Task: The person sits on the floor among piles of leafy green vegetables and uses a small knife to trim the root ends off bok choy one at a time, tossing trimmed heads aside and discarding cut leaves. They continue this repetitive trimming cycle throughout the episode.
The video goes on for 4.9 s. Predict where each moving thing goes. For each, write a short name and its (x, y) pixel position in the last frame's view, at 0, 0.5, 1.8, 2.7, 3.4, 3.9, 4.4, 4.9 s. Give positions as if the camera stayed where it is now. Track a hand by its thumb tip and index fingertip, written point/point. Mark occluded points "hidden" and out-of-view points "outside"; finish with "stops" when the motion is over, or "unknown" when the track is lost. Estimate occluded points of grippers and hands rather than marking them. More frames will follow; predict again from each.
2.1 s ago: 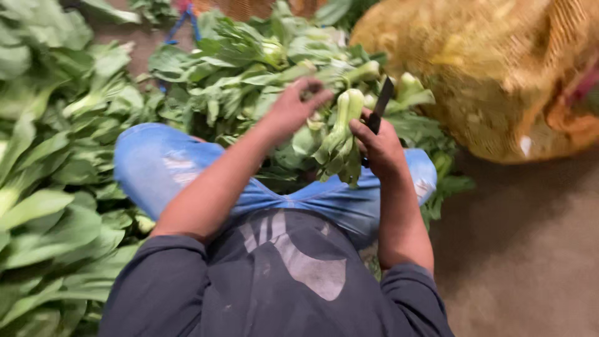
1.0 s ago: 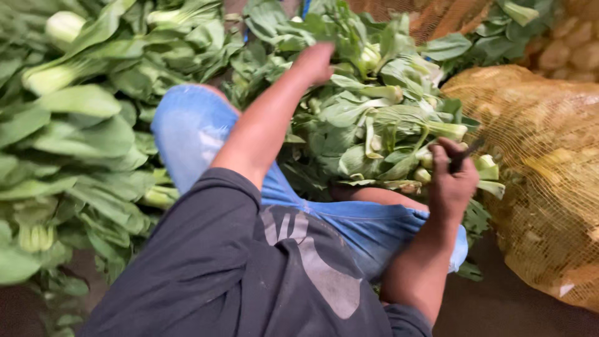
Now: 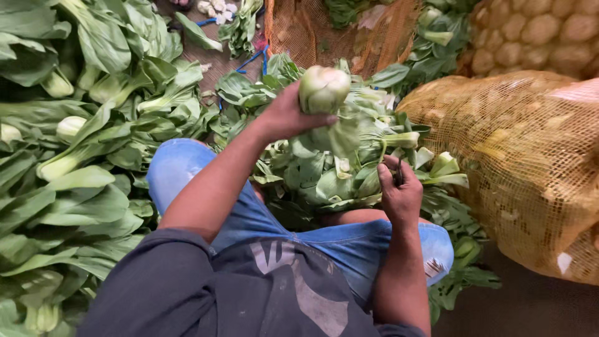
small black-handled knife: (400, 171) (354, 186) (364, 195) (407, 185) (399, 182) (353, 177) (352, 176) (417, 187)
large bok choy head: (326, 101) (341, 158) (338, 178) (340, 178) (304, 146) (330, 154) (338, 166) (335, 157)
curved bok choy leaf: hidden hidden hidden (377, 177) (386, 166) stops
left hand: (331, 124)/(328, 80) (344, 176)/(336, 136) (334, 193)/(343, 155) (339, 191)/(344, 149) (318, 127)/(303, 115) (337, 170)/(325, 133) (339, 186)/(335, 147) (342, 177)/(332, 135)
right hand: (381, 167)/(385, 158) (358, 192)/(362, 173) (351, 200)/(359, 167) (370, 185)/(383, 162) (391, 184)/(398, 174) (360, 188)/(362, 170) (361, 182)/(359, 170) (407, 183)/(409, 174)

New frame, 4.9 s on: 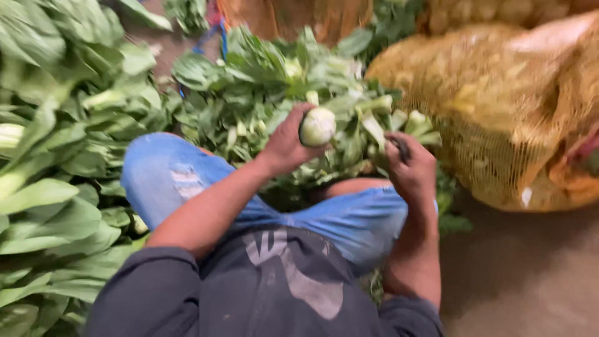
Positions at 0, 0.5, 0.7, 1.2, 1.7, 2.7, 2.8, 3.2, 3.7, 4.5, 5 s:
small black-handled knife: (400, 147) (377, 127) (373, 118) (346, 101) (273, 69) (302, 112) (307, 110) (361, 82) (372, 81) (361, 74) (367, 71)
large bok choy head: (318, 128) (99, 17) (16, 32) (3, 71) (239, 76) (257, 141) (258, 147) (248, 93) (186, 77) (222, 66) (225, 59)
left hand: (328, 148)/(314, 106) outside outside outside (242, 74)/(224, 40) (264, 131)/(287, 115) (267, 133)/(288, 118) (238, 71)/(243, 52) (158, 50)/(146, 40) (206, 44)/(197, 31) (211, 33)/(199, 22)
right hand: (390, 145)/(390, 136) (370, 130)/(375, 125) (364, 123)/(369, 115) (330, 107)/(333, 98) (246, 90)/(246, 48) (305, 120)/(296, 101) (312, 115)/(305, 95) (348, 92)/(350, 86) (361, 83)/(368, 74) (350, 78)/(353, 73) (356, 78)/(357, 73)

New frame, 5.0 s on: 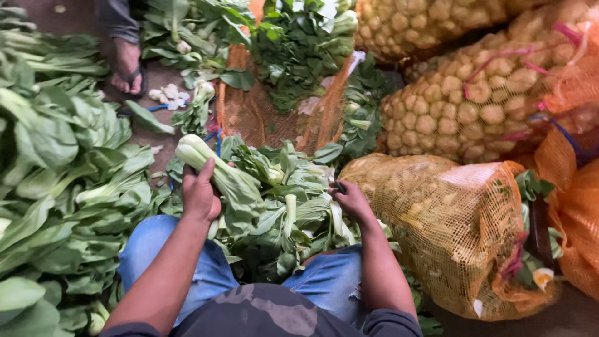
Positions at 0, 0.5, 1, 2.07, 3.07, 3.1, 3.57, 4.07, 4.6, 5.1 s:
small black-handled knife: (338, 185) (339, 187) (346, 188) hidden (322, 176) (321, 177) (348, 176) (353, 208) (377, 260) (373, 257)
large bok choy head: (220, 178) (158, 162) (107, 164) (18, 211) hidden hidden hidden hidden hidden hidden
left hand: (212, 160)/(203, 149) (146, 158)/(118, 141) (91, 167)/(74, 160) outside outside outside (108, 139)/(101, 127) (259, 127)/(251, 113) (292, 102)/(301, 65) (288, 85)/(300, 80)
right hand: (329, 190)/(330, 186) (331, 189)/(332, 185) (334, 189)/(339, 189) outside (303, 181)/(306, 178) (303, 181)/(307, 177) (332, 174)/(338, 167) (343, 208)/(340, 203) (362, 255)/(361, 250) unknown

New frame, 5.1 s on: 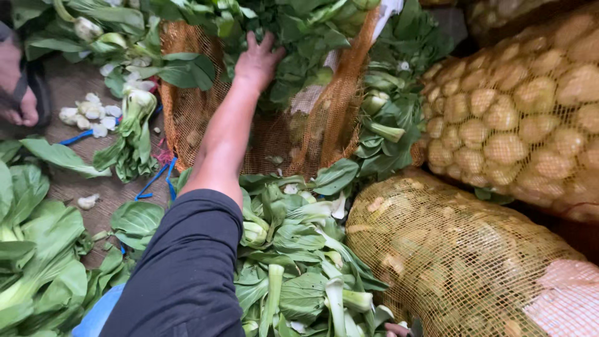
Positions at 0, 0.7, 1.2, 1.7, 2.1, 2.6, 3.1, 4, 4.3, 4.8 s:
small black-handled knife: (396, 332) (387, 325) outside outside outside (375, 319) (380, 333) outside outside outside
bunch of bok choy: (276, 42) (240, 127) (253, 293) (210, 272) (208, 291) (197, 293) stops
small pale bok choy head: hidden hidden hidden hidden (231, 302) (244, 283) outside outside outside outside
left hand: (268, 61)/(289, 49) (239, 137)/(249, 125) (208, 287)/(218, 256) (196, 279)/(168, 252) (215, 280)/(231, 261) (255, 270)/(259, 239) outside outside outside outside

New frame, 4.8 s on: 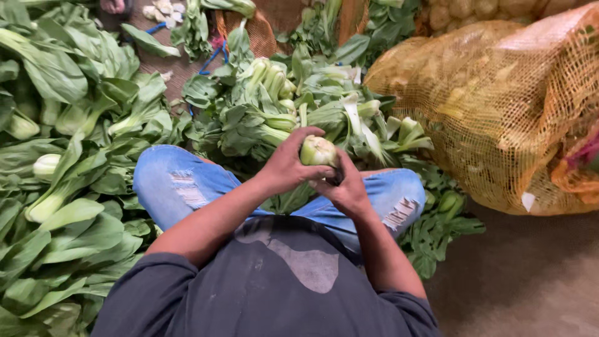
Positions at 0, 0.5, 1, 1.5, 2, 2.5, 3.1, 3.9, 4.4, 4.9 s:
small black-handled knife: (335, 176) (431, 187) (398, 168) (351, 156) (313, 146) (364, 162) (443, 158) (331, 178) (348, 177) (404, 183)
small pale bok choy head: (317, 154) (404, 164) (330, 176) (160, 127) (259, 185) (307, 201) (288, 166) (289, 179) (283, 176) (307, 155)
light green bok choy head: (264, 133) (264, 133) (264, 133) (264, 133) (278, 151) (319, 182) (310, 161) (312, 170) (310, 170) (334, 173)
broad bok choy leaf: hidden hidden hidden hidden hidden (327, 149) (399, 144) (405, 127) stops
left hand: (330, 171)/(320, 131) (391, 142)/(375, 91) (338, 189)/(340, 166) (200, 136)/(180, 108) (259, 183)/(268, 169) (304, 192)/(309, 185) (307, 182)/(291, 147) (307, 192)/(301, 155) (306, 191)/(298, 152) (322, 176)/(323, 150)
right hand: (316, 181)/(323, 147) (405, 174)/(433, 158) (395, 168)/(395, 139) (283, 150)/(290, 130) (295, 152)/(303, 153) (346, 169)/(339, 178) (413, 148)/(410, 152) (337, 180)/(331, 159) (335, 178)/(339, 160) (329, 190)/(340, 159)

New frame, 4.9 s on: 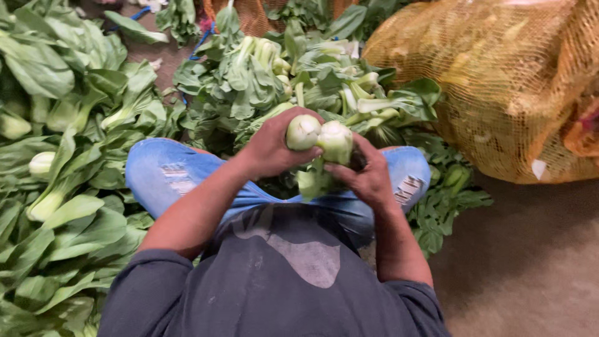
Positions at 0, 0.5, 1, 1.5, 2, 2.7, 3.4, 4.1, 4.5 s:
small black-handled knife: (406, 156) (480, 159) (381, 107) (375, 54) (383, 84) (365, 110) (366, 116) (393, 109) (371, 109)
small pale bok choy head: (302, 134) (385, 75) (286, 104) (59, 87) hidden hidden hidden hidden hidden
light green bok choy head: (332, 150) (416, 168) (318, 94) (45, 40) hidden hidden hidden hidden hidden
wilted leafy bok choy head: (267, 122) (267, 122) (267, 122) (267, 122) (267, 122) (284, 106) (296, 121) (333, 122) (333, 122)
left hand: (320, 155)/(319, 127) (401, 96)/(400, 51) (294, 93)/(309, 89) (6, 74)/(12, 54) unknown
right hand: (329, 169)/(339, 136) (448, 169)/(422, 140) (363, 108)/(366, 90) (344, 67)/(352, 59) (364, 95)/(369, 87) (353, 111)/(358, 100) (354, 113)/(355, 103) (379, 105)/(386, 94) (359, 106)/(365, 96)

